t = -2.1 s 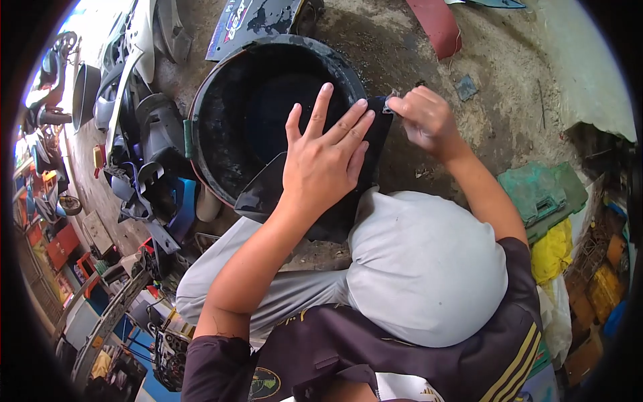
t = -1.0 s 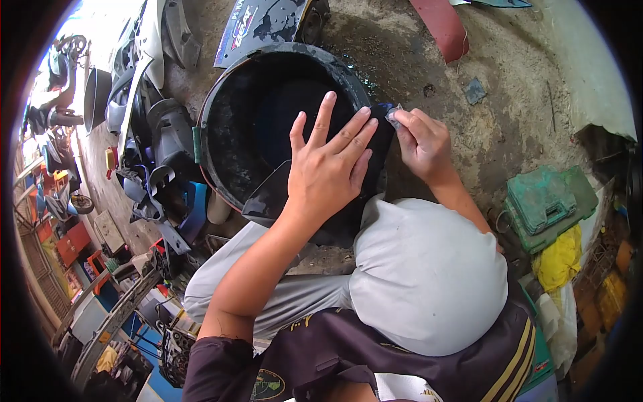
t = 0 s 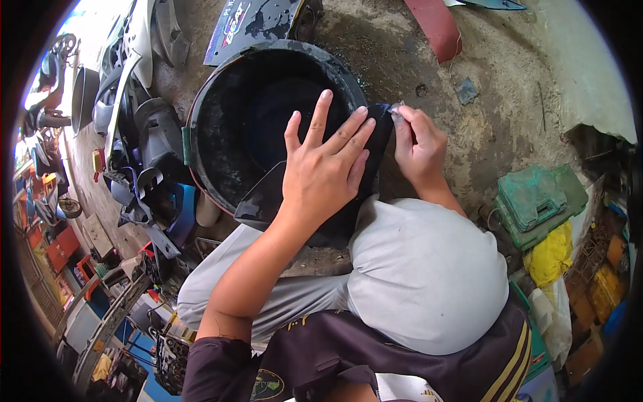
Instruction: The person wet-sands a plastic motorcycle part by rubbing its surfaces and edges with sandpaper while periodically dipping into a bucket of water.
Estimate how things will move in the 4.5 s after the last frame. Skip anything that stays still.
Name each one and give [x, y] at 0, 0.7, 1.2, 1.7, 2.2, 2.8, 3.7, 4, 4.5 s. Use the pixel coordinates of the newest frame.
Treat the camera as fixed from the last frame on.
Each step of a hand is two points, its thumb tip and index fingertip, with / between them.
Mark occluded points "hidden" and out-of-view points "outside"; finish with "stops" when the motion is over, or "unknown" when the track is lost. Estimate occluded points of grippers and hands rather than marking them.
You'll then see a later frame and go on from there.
small folded piece of sandpaper: [396, 111] [391, 113] [392, 123] [395, 125] [394, 118] [395, 123] [391, 114] stops

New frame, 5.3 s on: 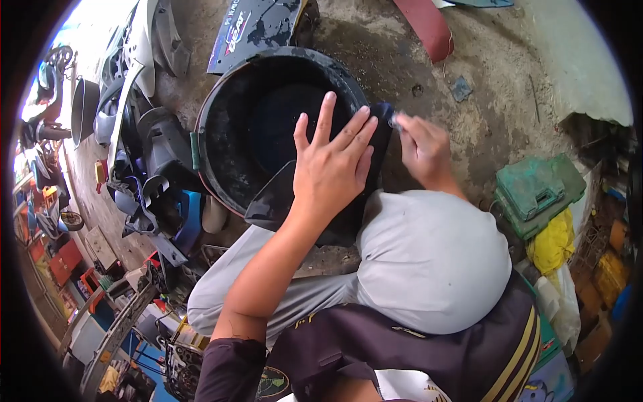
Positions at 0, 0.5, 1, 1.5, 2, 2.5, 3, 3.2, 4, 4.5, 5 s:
small folded piece of sandpaper: [395, 121] [393, 122] [394, 118] [396, 114] [395, 121] [396, 120] [395, 120] [391, 113] [379, 142] [378, 128] [390, 104]
right hand: [397, 120]/[393, 110] [398, 121]/[393, 111] [398, 119]/[395, 110] [400, 119]/[397, 110] [399, 124]/[394, 113] [399, 121]/[394, 112] [399, 123]/[394, 114] [397, 121]/[391, 110] [389, 147]/[379, 141] [389, 134]/[379, 128] [394, 110]/[387, 99]

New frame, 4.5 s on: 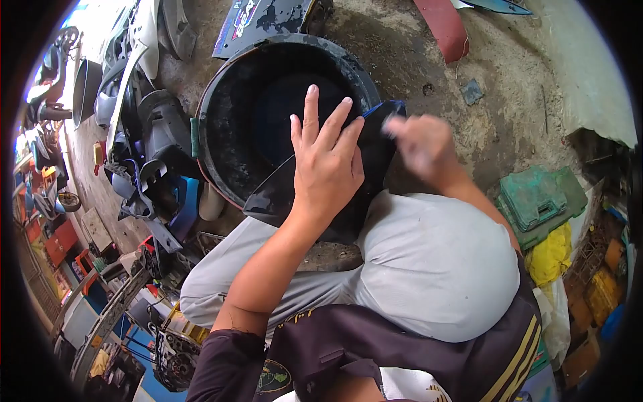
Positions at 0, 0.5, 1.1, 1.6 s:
small folded piece of sandpaper: [389, 126] [404, 102] [388, 137] [413, 112]
right hand: [399, 132]/[390, 126] [407, 108]/[400, 97] [399, 141]/[388, 135] [412, 128]/[407, 117]

